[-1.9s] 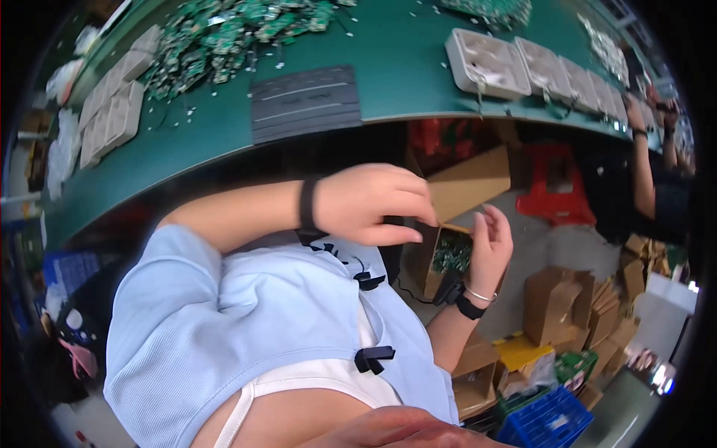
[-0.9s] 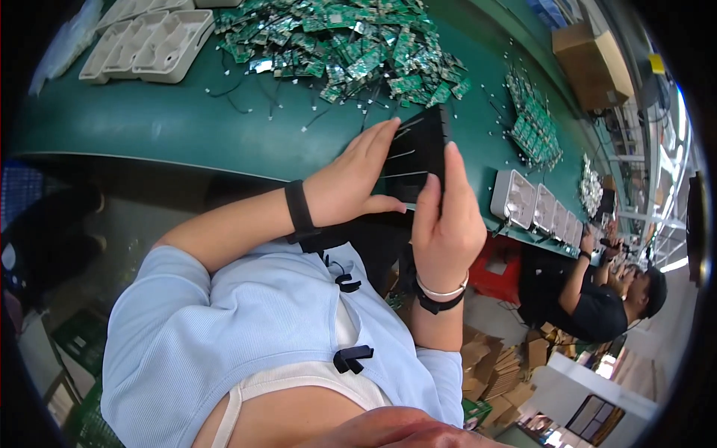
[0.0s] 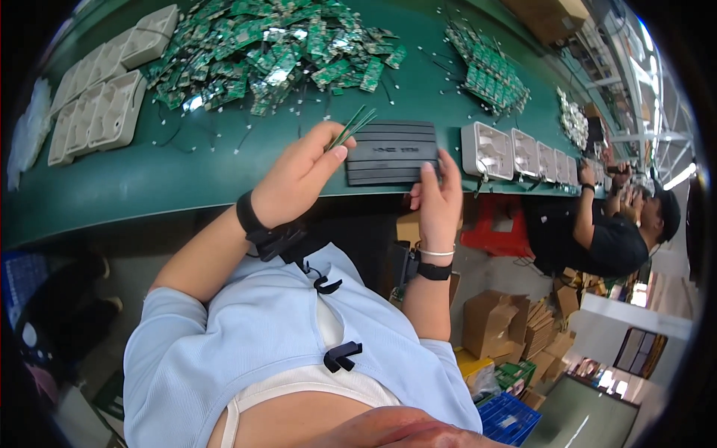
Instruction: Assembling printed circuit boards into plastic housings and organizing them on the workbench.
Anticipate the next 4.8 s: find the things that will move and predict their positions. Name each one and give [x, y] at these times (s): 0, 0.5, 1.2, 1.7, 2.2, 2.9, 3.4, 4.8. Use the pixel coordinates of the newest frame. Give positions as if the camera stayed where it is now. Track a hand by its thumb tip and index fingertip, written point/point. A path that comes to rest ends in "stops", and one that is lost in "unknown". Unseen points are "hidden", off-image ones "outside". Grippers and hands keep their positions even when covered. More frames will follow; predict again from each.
black ribbed pad: [391, 152] [386, 151] [389, 152] [413, 167] [452, 38] [408, 28] [413, 34] [413, 34]
thin green board strips: [352, 127] [418, 223] hidden hidden hidden hidden hidden hidden
white plastic housing: [119, 109] [119, 109] [119, 109] [119, 109] [119, 109] [118, 112] [117, 111] [358, 147]
green circuit board with wire: hidden hidden hidden hidden hidden hidden [378, 32] [427, 140]
left hand: [340, 154]/[349, 135] [388, 237]/[416, 185] [355, 180]/[368, 122] [392, 203]/[378, 132] [209, 143]/[180, 101] [120, 148]/[111, 142] [110, 145]/[103, 140] [330, 191]/[325, 108]
right hand: [426, 164]/[436, 150] [408, 219]/[400, 207] [421, 202]/[422, 198] [415, 197]/[402, 182] [473, 44]/[472, 44] [411, 23]/[419, 21] [418, 14]/[409, 11] [392, 161]/[395, 155]

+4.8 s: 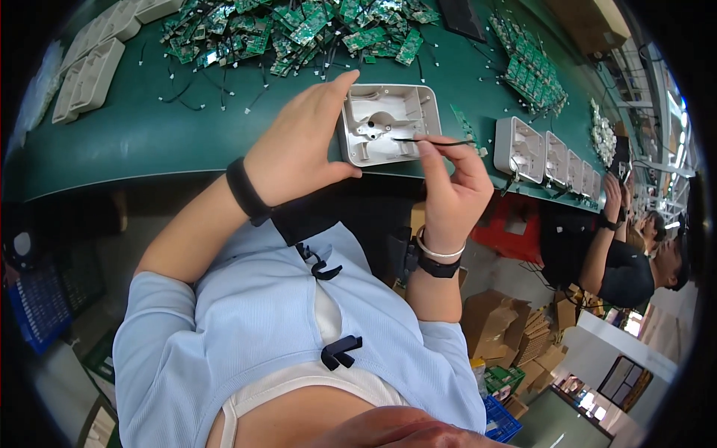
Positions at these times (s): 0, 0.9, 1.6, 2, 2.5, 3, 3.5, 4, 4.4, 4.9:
white plastic housing: [389, 123] [398, 134] [398, 134] [400, 131] [424, 135] [490, 138] [557, 163] stops
white plastic housing: [96, 75] [96, 75] [96, 75] [96, 75] [96, 75] [96, 75] [96, 75] [99, 73] [135, 100] [369, 144]
green circuit board with wire: [466, 128] [451, 109] [413, 172] [414, 173] [457, 184] [492, 176] [525, 181] [558, 187] stops
green circuit board with wire: hidden hidden hidden hidden hidden hidden hidden [409, 47] [432, 50] [500, 126]
left hand: [351, 167]/[357, 76] [361, 181]/[372, 90] [358, 179]/[369, 89] [362, 181]/[364, 88] [382, 186]/[381, 88] [316, 195]/[322, 108] [107, 107]/[82, 93] [98, 102]/[86, 99] [123, 185]/[109, 168] [318, 201]/[316, 182]
right hand: [425, 145]/[428, 138] [431, 157]/[438, 145] [402, 198]/[406, 185] [393, 194]/[399, 186] [419, 187]/[414, 174] [498, 178]/[495, 169] [558, 188]/[557, 176] [461, 85]/[463, 80] [431, 45]/[439, 54] [513, 119]/[522, 123]

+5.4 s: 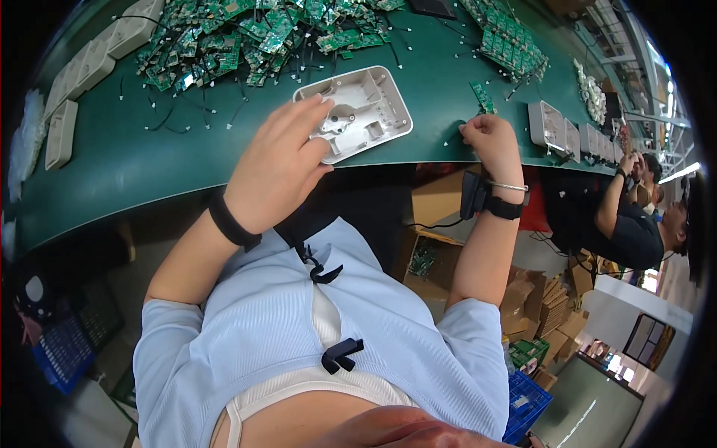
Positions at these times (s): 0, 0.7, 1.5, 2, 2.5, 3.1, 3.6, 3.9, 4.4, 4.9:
white plastic housing: [354, 113] [376, 118] [384, 120] [386, 122] [387, 123] [378, 118] [367, 118] [354, 119] [467, 107] [518, 117]
green circuit board with wire: [483, 99] [444, 109] [469, 134] [472, 139] [441, 116] [384, 174] [382, 177] [380, 174] [465, 156] [517, 147]
left hand: [322, 168]/[317, 154] [343, 162]/[337, 86] [355, 167]/[353, 83] [354, 169]/[360, 85] [352, 171]/[359, 86] [345, 172]/[340, 81] [353, 163]/[341, 75] [343, 174]/[331, 89] [69, 152]/[47, 150] [63, 162]/[54, 158]
right hand: [457, 126]/[470, 133] [478, 136]/[473, 128] [403, 141]/[406, 128] [401, 138]/[407, 128] [419, 147]/[428, 139] [398, 187]/[396, 178] [389, 168]/[388, 150] [385, 164]/[380, 153] [476, 152]/[470, 143] [524, 146]/[521, 136]

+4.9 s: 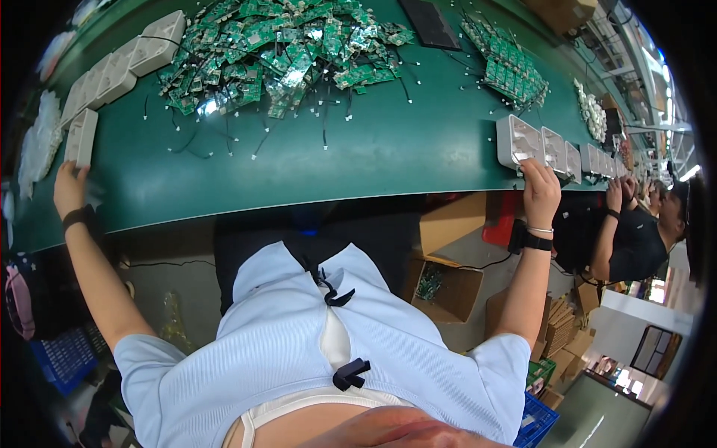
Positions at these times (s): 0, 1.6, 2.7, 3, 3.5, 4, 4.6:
white plastic housing: [81, 139] [371, 157] [376, 168] [379, 170] [375, 170] [372, 170] [370, 168]
green circuit board with wire: hidden [438, 85] [453, 229] [450, 235] [409, 239] [365, 243] [369, 231]
left hand: [80, 168]/[71, 163] [336, 200]/[340, 132] [350, 212]/[352, 130] [352, 216]/[357, 135] unknown
right hand: [527, 171]/[524, 162] [471, 67]/[462, 62] [385, 186]/[386, 175] [383, 187]/[386, 178] [377, 193]/[379, 184] [376, 187]/[377, 180] [374, 189]/[371, 177]

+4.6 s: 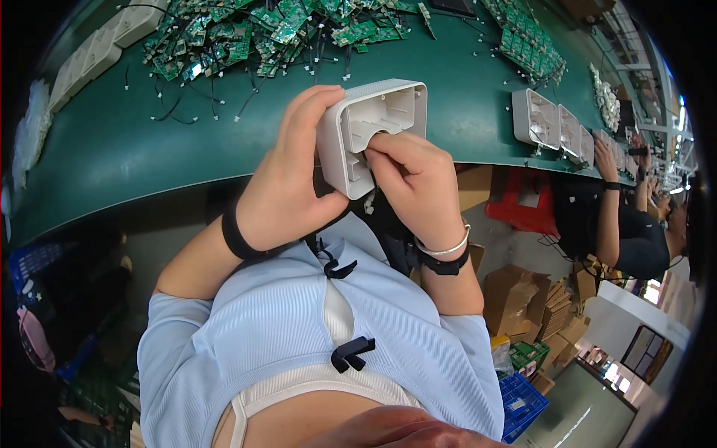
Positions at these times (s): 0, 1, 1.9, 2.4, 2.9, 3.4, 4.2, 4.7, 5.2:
white plastic housing: [372, 133] [367, 130] [344, 132] [411, 119] [469, 103] [491, 92] [478, 89] [498, 95] [480, 94]
white plastic housing: [139, 20] [139, 20] [139, 20] [139, 20] [161, 4] [137, 16] [132, 153] [156, 133] [153, 129]
white plastic housing: [102, 49] [102, 49] [102, 49] [102, 49] [108, 40] [88, 61] [93, 154] [104, 141] [106, 151]
green circuit board with wire: [370, 203] [403, 179] [371, 186] [424, 174] hidden hidden [471, 131] [501, 133] [496, 133]
left hand: [342, 184]/[341, 90] [340, 176]/[342, 77] [347, 174]/[331, 79] [114, 58]/[110, 50] [136, 14]/[129, 20] [117, 29]/[116, 36] [101, 173]/[99, 164] [128, 156]/[120, 145] [180, 165]/[164, 155]
right hand: [376, 157]/[374, 143] [398, 192]/[393, 168] [378, 180]/[378, 165] [431, 167]/[433, 157] [481, 133]/[481, 127] [498, 128]/[499, 122] [476, 128]/[479, 122] [510, 125]/[507, 113] [277, 50]/[259, 61]

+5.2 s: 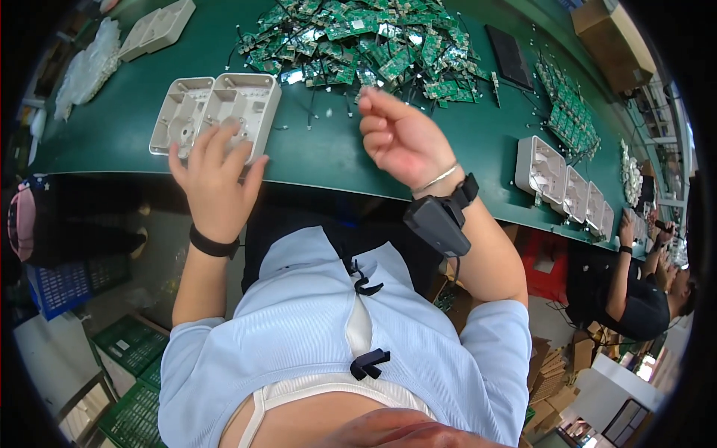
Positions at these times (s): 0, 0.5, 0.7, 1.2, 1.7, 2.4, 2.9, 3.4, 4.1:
white plastic housing: [241, 116] [339, 147] [354, 155] [365, 159] [378, 164] [379, 161] [374, 152] [383, 161] [492, 156]
green circuit board with wire: [367, 78] [501, 68] [503, 132] [436, 151] [429, 164] [405, 166] [367, 206] [381, 216] [492, 196]
left hand: [256, 159]/[245, 144] [314, 204]/[319, 190] [322, 206]/[330, 186] [334, 201]/[320, 117] [347, 210]/[355, 124] [338, 202]/[350, 112] [333, 197]/[331, 106] [338, 207]/[319, 114] [194, 152]/[149, 115]
right hand: [378, 86]/[359, 90] [518, 76]/[511, 63] [473, 134]/[464, 121] [389, 175]/[392, 168] [380, 189]/[379, 183] [420, 176]/[423, 164] [376, 217]/[379, 205] [392, 211]/[390, 198] [518, 174]/[515, 159]

